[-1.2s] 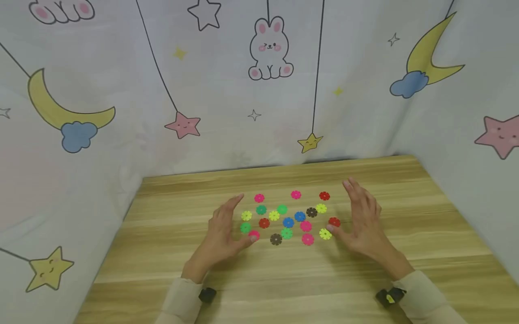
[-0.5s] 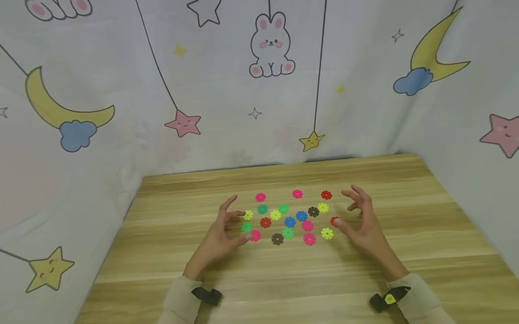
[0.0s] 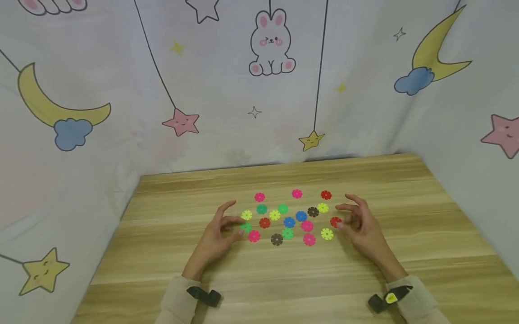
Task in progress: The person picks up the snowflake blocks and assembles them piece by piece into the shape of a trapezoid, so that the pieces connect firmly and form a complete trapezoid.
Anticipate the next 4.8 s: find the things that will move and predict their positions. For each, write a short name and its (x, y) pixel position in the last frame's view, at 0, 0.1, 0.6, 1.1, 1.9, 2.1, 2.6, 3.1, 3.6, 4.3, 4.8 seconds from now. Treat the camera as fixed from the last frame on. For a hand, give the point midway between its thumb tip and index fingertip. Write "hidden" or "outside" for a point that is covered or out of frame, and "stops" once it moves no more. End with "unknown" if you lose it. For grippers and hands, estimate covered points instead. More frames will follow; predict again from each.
green snowflake block: (247, 228) (247, 228) (246, 228) (245, 229) (255, 210) (257, 208) (262, 199) (268, 192) (272, 188) (280, 191) (285, 191)
red snowflake block: (336, 221) (336, 221) (336, 222) (338, 224) (333, 207) (329, 204) (323, 196) (312, 185) (298, 183) (293, 188) (296, 188)
left hand: (236, 215) (236, 216) (238, 219) (240, 218) (250, 206) (251, 204) (257, 195) (263, 188) (265, 185) (271, 190) (281, 186)
right hand: (335, 208) (334, 210) (332, 212) (333, 212) (326, 205) (323, 203) (317, 194) (305, 184) (292, 183) (287, 187) (289, 188)

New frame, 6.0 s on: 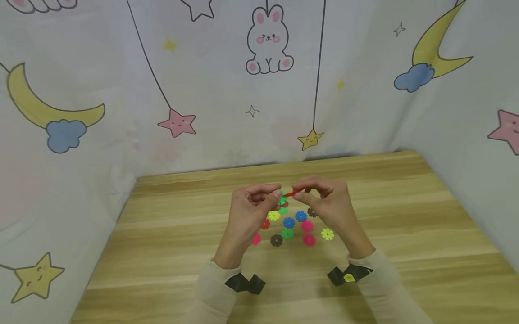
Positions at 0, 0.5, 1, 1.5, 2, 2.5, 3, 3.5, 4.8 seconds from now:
green snowflake block: (281, 197) (275, 195) stops
red snowflake block: (326, 194) (326, 194) (326, 194) (326, 194) (326, 196) (327, 189) (326, 187) (326, 184) (315, 181)
left hand: (277, 190) (271, 188) stops
right hand: (289, 192) (308, 178) (318, 180) (319, 189) (317, 192) (320, 189) (320, 187) (320, 182) (309, 177)

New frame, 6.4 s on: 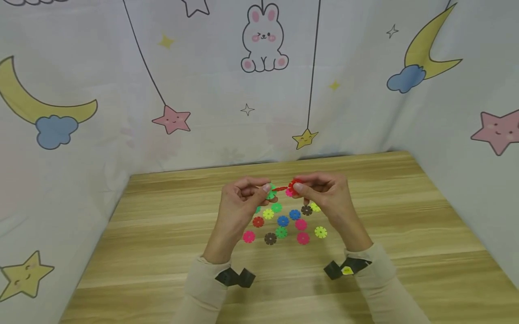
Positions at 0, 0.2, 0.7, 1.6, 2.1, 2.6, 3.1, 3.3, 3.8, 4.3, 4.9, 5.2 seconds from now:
right hand: (290, 183) (290, 183) (288, 184) (285, 186) (286, 183) (289, 181) (285, 184) (284, 186) (284, 184) (299, 173) (304, 180) (299, 188)

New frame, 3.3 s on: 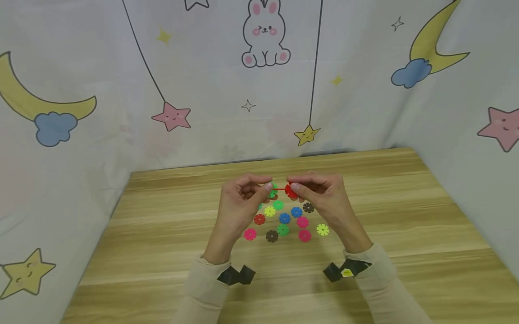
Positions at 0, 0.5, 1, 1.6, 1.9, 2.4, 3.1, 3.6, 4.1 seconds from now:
blue snowflake block: (297, 212) (297, 212) (297, 212) (297, 212) (297, 212) (297, 212) (298, 212) (299, 208) (301, 200)
right hand: (286, 183) (286, 182) (301, 170) (306, 178) (301, 186) (294, 197) (290, 207) (292, 205) (294, 199)

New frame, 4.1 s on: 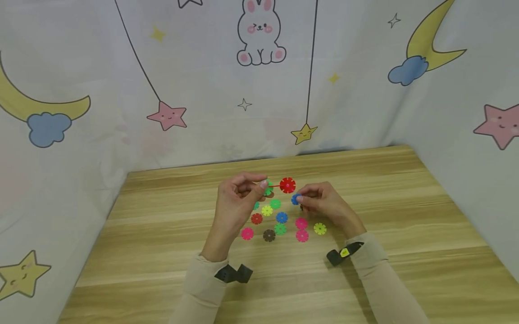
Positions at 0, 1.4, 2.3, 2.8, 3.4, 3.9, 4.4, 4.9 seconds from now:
blue snowflake block: (297, 200) (301, 184) (299, 185) stops
right hand: (291, 199) (296, 184) (293, 187) (290, 186) (290, 185) (290, 185) (300, 181) (310, 184)

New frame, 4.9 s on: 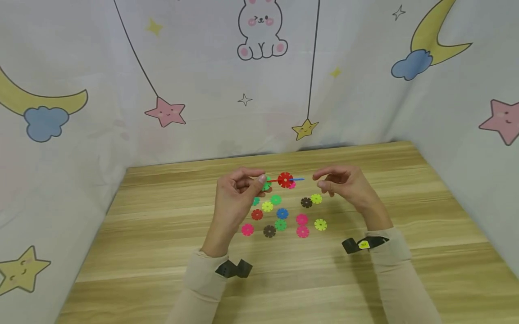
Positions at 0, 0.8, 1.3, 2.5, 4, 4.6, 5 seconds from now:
right hand: (311, 181) (314, 183) (316, 187) (314, 192) (312, 195) stops

